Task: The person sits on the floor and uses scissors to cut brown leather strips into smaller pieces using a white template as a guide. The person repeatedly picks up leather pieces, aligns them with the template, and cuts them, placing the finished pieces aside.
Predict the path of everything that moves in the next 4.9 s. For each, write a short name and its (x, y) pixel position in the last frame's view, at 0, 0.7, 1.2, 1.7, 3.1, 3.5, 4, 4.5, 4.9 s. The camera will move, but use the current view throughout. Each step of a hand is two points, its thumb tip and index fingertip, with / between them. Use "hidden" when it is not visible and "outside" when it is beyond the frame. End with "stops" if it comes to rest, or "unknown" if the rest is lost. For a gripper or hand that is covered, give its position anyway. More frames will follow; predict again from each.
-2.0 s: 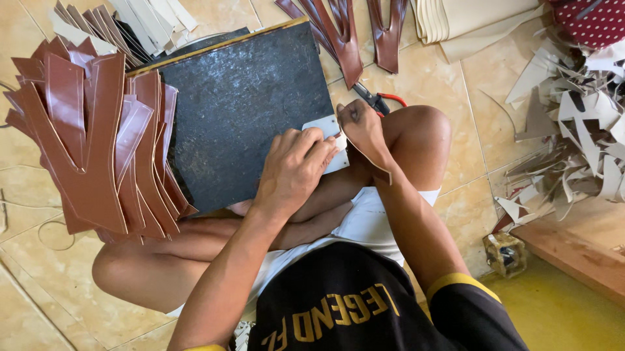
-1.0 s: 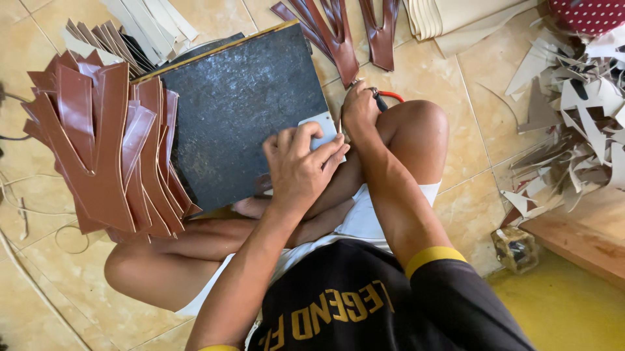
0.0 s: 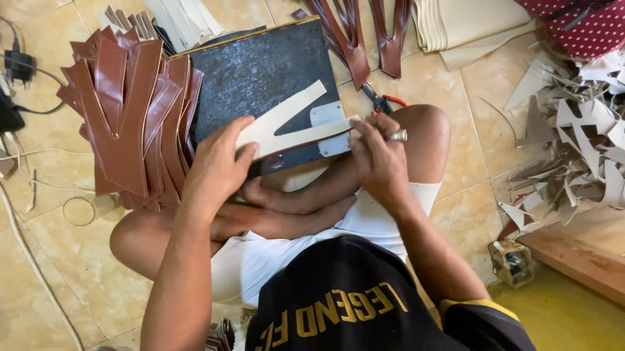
Y-shaped brown leather piece with cream backing: (275, 134) (250, 133) (257, 140) (286, 119) (333, 111) (330, 138) (327, 134) (339, 140) (316, 111)
left hand: (257, 141)/(251, 113) (324, 140)/(323, 128) (332, 134)/(330, 131) (337, 131)/(329, 128) (344, 144)/(345, 131) (325, 150)/(320, 126) (328, 150)/(321, 124) (330, 150)/(327, 127) (328, 149)/(323, 135)
right hand: (356, 141)/(357, 124) (342, 127)/(338, 122) (355, 115)/(354, 112) (353, 106)/(353, 120) (399, 78)/(382, 90) (345, 114)/(364, 96) (343, 142)/(330, 128) (348, 125)/(346, 113) (337, 142)/(329, 127)

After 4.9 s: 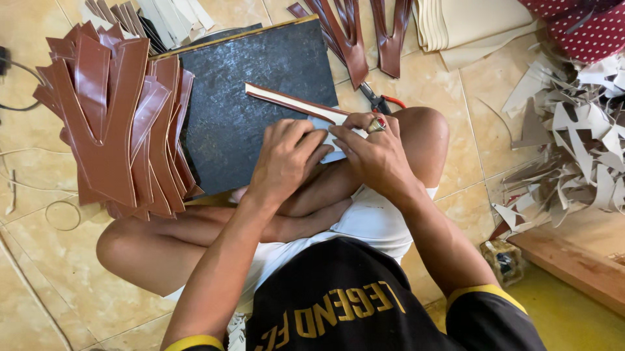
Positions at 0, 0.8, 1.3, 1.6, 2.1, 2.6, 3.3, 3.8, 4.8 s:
Y-shaped brown leather piece with cream backing: (317, 111) (356, 112) (355, 105) (355, 98) (417, 88) (334, 134) (252, 155) (249, 155) (338, 149)
left hand: (330, 151)/(325, 137) (345, 143)/(339, 144) (343, 147)/(336, 141) (343, 147)/(338, 137) (341, 146)/(333, 141) (324, 133)/(284, 83) (326, 138)/(326, 125) (322, 141)/(326, 134) (342, 136)/(336, 134)
right hand: (339, 143)/(331, 128) (360, 128)/(351, 123) (349, 114)/(344, 117) (348, 108)/(342, 109) (412, 94)/(407, 90) (352, 146)/(363, 118) (344, 131)/(339, 121) (345, 142)/(337, 128) (352, 108)/(351, 122)

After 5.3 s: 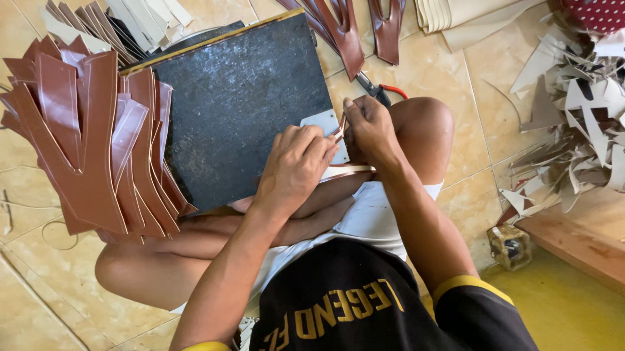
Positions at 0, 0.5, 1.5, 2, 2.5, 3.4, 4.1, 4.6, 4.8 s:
Y-shaped brown leather piece with cream backing: (337, 166) (345, 153) (408, 178) (362, 125) (389, 11) (381, 5) stops
left hand: (337, 150)/(330, 146) (337, 153)/(330, 152) (343, 150)/(366, 132) (365, 162)/(348, 107) (268, 159)/(262, 132) (453, 233)/(480, 206) (280, 349)/(266, 324) outside outside
right hand: (346, 101)/(347, 116) (350, 92)/(355, 108) (468, 70)/(447, 76) (372, 147)/(371, 123) (350, 59)/(375, 33) (325, 29)/outside (356, 203)/(358, 193) (355, 247)/(356, 241) (350, 263)/(349, 255)

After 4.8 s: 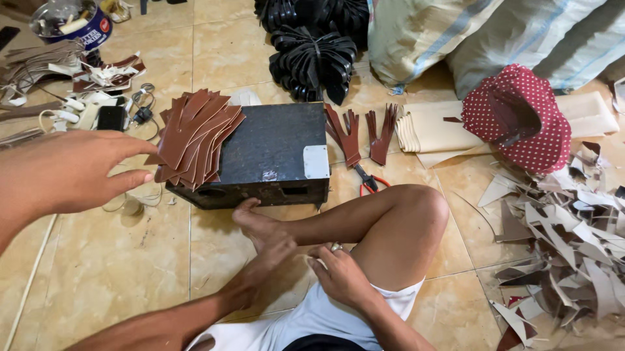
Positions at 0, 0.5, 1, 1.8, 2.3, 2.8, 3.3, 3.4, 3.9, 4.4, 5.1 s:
Y-shaped brown leather piece with cream backing: (182, 135) (182, 135) (180, 132) (230, 95) (309, 133) (308, 162) (301, 167) (302, 166) (309, 172) (308, 175) (317, 183)
left hand: (145, 178)/(146, 153) (168, 141)/(178, 125) (190, 145)/(185, 123) (229, 90)/(227, 85) (279, 110)/(297, 123) (302, 157)/(308, 148) (300, 165)/(307, 153) (295, 164)/(306, 153) (300, 167)/(307, 160) (303, 161)/(305, 155) (307, 163)/(307, 156)
right hand: (311, 262)/(312, 257) (289, 254)/(290, 243) (307, 224)/(304, 211) (315, 173)/(320, 155) (326, 150)/(324, 158) (327, 174)/(329, 169) (320, 162)/(316, 156) (324, 163)/(316, 155) (324, 160)/(327, 157) (327, 163)/(327, 171) (331, 173)/(331, 181)

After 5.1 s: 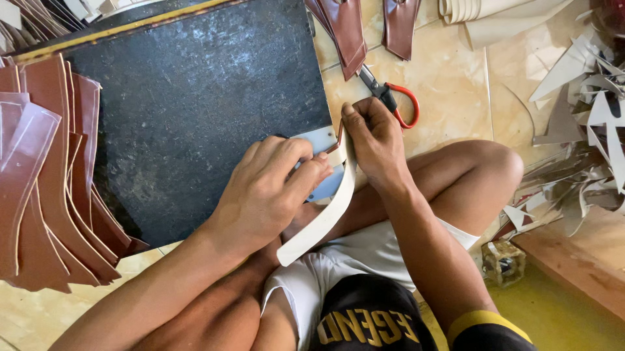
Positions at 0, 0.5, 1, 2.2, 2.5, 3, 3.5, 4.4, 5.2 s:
Y-shaped brown leather piece with cream backing: (342, 180) (346, 174) (356, 157) (213, 168) (214, 169) (219, 170) (262, 145) (266, 98) (308, 116)
left hand: (328, 178)/(323, 162) (327, 184)/(331, 167) (334, 182)/(342, 156) (297, 197)/(298, 159) (293, 190)/(309, 167) (294, 200)/(310, 182) (305, 199)/(321, 177) (273, 140)/(250, 150) (307, 176)/(316, 162)
right hand: (347, 107)/(349, 120) (353, 109)/(355, 123) (384, 103)/(383, 113) (338, 171)/(330, 150) (343, 174)/(335, 160) (365, 174)/(349, 156) (352, 142)/(348, 150) (339, 115)/(337, 125) (356, 140)/(345, 144)

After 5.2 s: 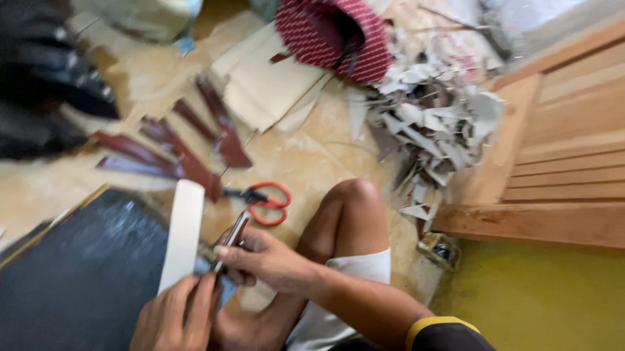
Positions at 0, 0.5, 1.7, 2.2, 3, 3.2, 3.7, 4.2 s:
Y-shaped brown leather piece with cream backing: (183, 253) (187, 269) (162, 244) (196, 278) (183, 263) (195, 266) (210, 255) (214, 243)
left hand: (216, 293)/(211, 279) (209, 303)/(196, 285) (190, 267)/(175, 253) (191, 290)/(178, 269) (191, 303)/(184, 285) (188, 320)/(191, 291) (203, 299)/(202, 279) (201, 303)/(198, 278)
right hand: (226, 245)/(225, 252) (226, 242)/(231, 248) (191, 280)/(186, 258) (229, 273)/(203, 270) (214, 283)/(189, 277) (227, 281)/(199, 280) (225, 278)/(235, 265) (228, 249)/(224, 252)

